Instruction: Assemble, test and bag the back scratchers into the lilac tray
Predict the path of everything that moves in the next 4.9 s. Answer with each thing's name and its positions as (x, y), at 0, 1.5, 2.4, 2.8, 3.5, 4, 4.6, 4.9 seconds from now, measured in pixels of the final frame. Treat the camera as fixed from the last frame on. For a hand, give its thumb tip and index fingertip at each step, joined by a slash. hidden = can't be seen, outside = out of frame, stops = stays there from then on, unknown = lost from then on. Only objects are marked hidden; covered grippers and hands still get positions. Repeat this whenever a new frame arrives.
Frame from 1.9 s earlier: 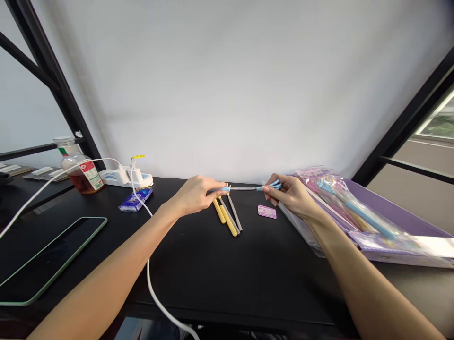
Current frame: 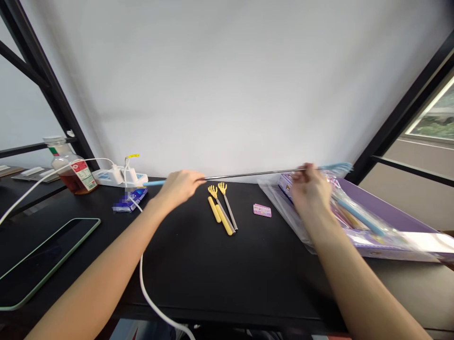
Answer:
blue telescopic back scratcher: (245, 175) (234, 184) (245, 180) (233, 186) (233, 205) (231, 189) (239, 178) (250, 194)
clear plastic sleeve bag: hidden hidden hidden hidden (286, 209) (242, 196) (235, 198) (222, 195)
left hand: (204, 182)/(206, 185) (217, 188)/(212, 193) (215, 187)/(207, 189) (227, 192)/(226, 190) (240, 209)/(237, 210) (239, 186)/(236, 191) (223, 180)/(217, 175) (210, 180)/(209, 172)
right hand: (306, 161)/(307, 170) (259, 177)/(256, 181) (282, 168)/(279, 178) (256, 184)/(254, 173) (285, 206)/(285, 203) (247, 197)/(239, 197) (249, 186)/(245, 190) (263, 193)/(262, 198)

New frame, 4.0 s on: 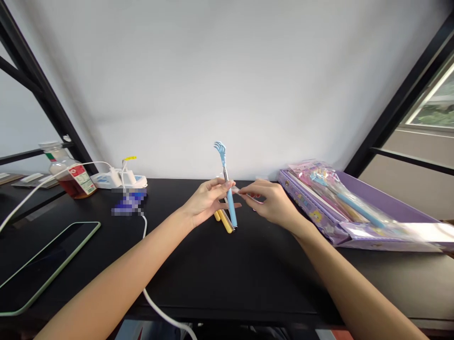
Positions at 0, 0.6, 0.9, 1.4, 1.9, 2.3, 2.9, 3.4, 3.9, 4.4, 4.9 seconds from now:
blue telescopic back scratcher: (228, 187) (237, 175) (248, 191) (252, 205) (254, 205) (252, 199) (248, 197) (244, 194) (232, 187) (227, 187) (212, 183)
clear plastic sleeve bag: (240, 194) (233, 195) (220, 193) (214, 200) (213, 195) (204, 192) (184, 191) (183, 188) (208, 180) (199, 173) (197, 172)
left hand: (236, 183)/(233, 188) (220, 177)/(214, 173) (208, 178)/(206, 170) (215, 175)/(211, 168) (219, 199)/(222, 186) (221, 187)/(217, 189) (218, 185)/(213, 190) (217, 184)/(214, 188) (228, 184)/(222, 175) (222, 176)/(216, 167) (216, 176)/(212, 166)
right hand: (245, 194)/(237, 194) (247, 183)/(243, 187) (260, 189)/(260, 194) (261, 202)/(265, 208) (263, 201)/(266, 208) (263, 196)/(264, 203) (258, 195)/(261, 202) (255, 192)/(255, 198) (248, 191)/(247, 189) (243, 197)/(245, 190) (244, 206)/(245, 202)

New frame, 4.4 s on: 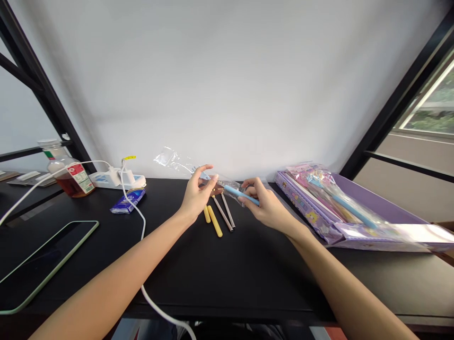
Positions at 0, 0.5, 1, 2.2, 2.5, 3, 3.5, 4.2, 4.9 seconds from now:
blue telescopic back scratcher: (226, 188) (211, 184) (215, 179) (225, 192) (240, 227) (251, 263) stops
clear plastic sleeve bag: (199, 174) (197, 172) (212, 177) (225, 192) (241, 227) (255, 265) stops
pink label card: (257, 208) (257, 208) (257, 208) (257, 208) (257, 208) (258, 206) (253, 197) (234, 199) (234, 198)
left hand: (221, 176)/(215, 168) (215, 176)/(212, 167) (227, 183)/(227, 178) (236, 192)/(232, 180) (226, 195)/(224, 185) (239, 216)/(240, 199) (230, 192)/(228, 196) (232, 183)/(237, 185) (232, 189)/(235, 180)
right hand: (241, 197)/(244, 190) (242, 206)/(244, 203) (232, 208)/(249, 201) (241, 211)/(242, 201) (257, 237)/(267, 236) (259, 213)/(261, 206) (253, 199)/(253, 201) (248, 195)/(242, 196) (248, 194)/(243, 196)

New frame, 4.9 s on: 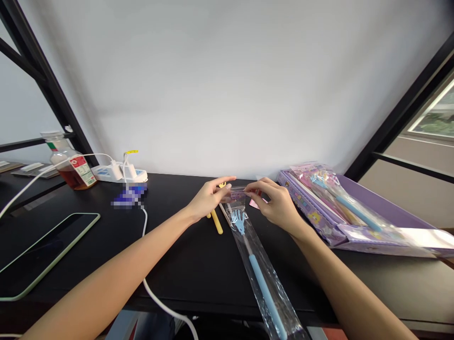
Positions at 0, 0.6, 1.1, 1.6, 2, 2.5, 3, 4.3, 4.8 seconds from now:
blue telescopic back scratcher: (254, 263) (254, 266) (255, 270) (254, 268) (254, 267) (254, 267) (252, 267) (273, 172) (349, 202)
clear plastic sleeve bag: (257, 264) (257, 266) (258, 268) (257, 268) (256, 267) (257, 267) (255, 267) (270, 168) (349, 202)
pink label card: (236, 195) (235, 196) (234, 197) (235, 197) (235, 199) (233, 204) (231, 206) (235, 136) (314, 176)
right hand: (250, 192)/(245, 193) (250, 192)/(245, 193) (249, 194)/(242, 195) (247, 194)/(242, 195) (245, 196)/(240, 196) (242, 202)/(230, 199) (248, 195)/(249, 196) (282, 182)/(278, 182) (346, 199)/(349, 193)

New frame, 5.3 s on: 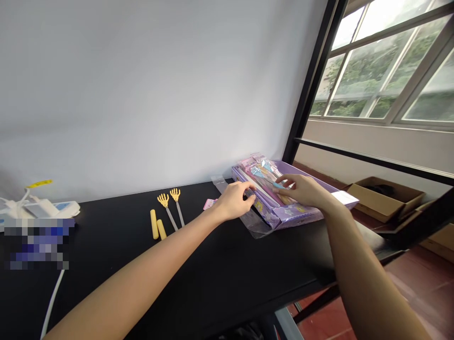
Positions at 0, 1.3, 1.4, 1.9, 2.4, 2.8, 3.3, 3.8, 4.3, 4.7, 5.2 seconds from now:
blue telescopic back scratcher: (275, 187) (262, 186) stops
clear plastic sleeve bag: (275, 187) (262, 186) stops
yellow claw on metal rod: (179, 210) (179, 210) (179, 210) (179, 210) (198, 217) (204, 184) (207, 181) (205, 183) (204, 188) (200, 186) (207, 174)
yellow handle grip: (154, 224) (154, 224) (154, 224) (154, 224) (154, 216) (158, 201) (158, 203) (154, 207) (152, 207) (152, 203) (179, 222)
left hand: (256, 197)/(257, 192) (182, 201)/(183, 204) (171, 205)/(171, 208) (167, 217)/(161, 220) (153, 225)/(161, 215) (155, 210)/(168, 205) (164, 204)/(173, 202) (167, 207)/(173, 211) (170, 206)/(175, 206) (162, 204)/(164, 203) (191, 216)/(193, 217)
right hand: (274, 189)/(276, 185) (207, 188)/(211, 189) (208, 198)/(209, 198) (192, 208)/(197, 207) (204, 224)/(202, 217) (186, 186)/(192, 189) (190, 185)/(195, 186) (191, 187)/(196, 188) (196, 180)/(194, 185) (209, 170)/(216, 177) (217, 127)/(220, 157)

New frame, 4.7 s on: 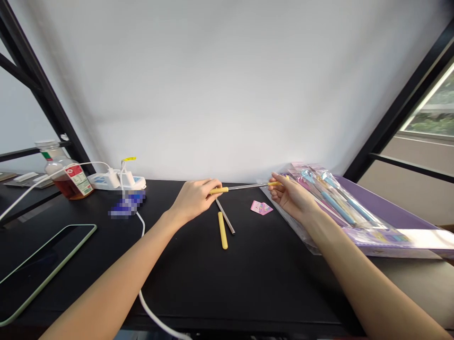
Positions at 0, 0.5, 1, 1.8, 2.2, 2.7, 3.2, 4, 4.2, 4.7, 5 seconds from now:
yellow claw on metal rod: (261, 185) (287, 174) (265, 181) (280, 176) (276, 178) (273, 181) (274, 183) (276, 180) (277, 180) (275, 181) (280, 177)
yellow handle grip: (217, 191) (255, 214) (263, 218) (262, 215) (264, 215) (265, 215) (265, 216) (264, 215) (264, 215) (263, 215) (251, 210)
left hand: (221, 194)/(220, 193) (253, 211)/(248, 213) (238, 202)/(233, 212) (238, 204)/(228, 217) (240, 207)/(231, 218) (240, 207)/(235, 216) (240, 208)/(235, 216) (239, 207)/(236, 213) (239, 207)/(236, 213) (239, 207)/(235, 214) (244, 205)/(247, 204)
right hand: (271, 171)/(274, 179) (318, 129)/(300, 160) (259, 161)/(265, 185) (286, 142)/(286, 170) (280, 153)/(279, 177) (278, 158)/(276, 180) (280, 160)/(277, 183) (280, 163)/(275, 184) (283, 162)/(277, 184) (278, 164)/(274, 186) (292, 162)/(274, 179)

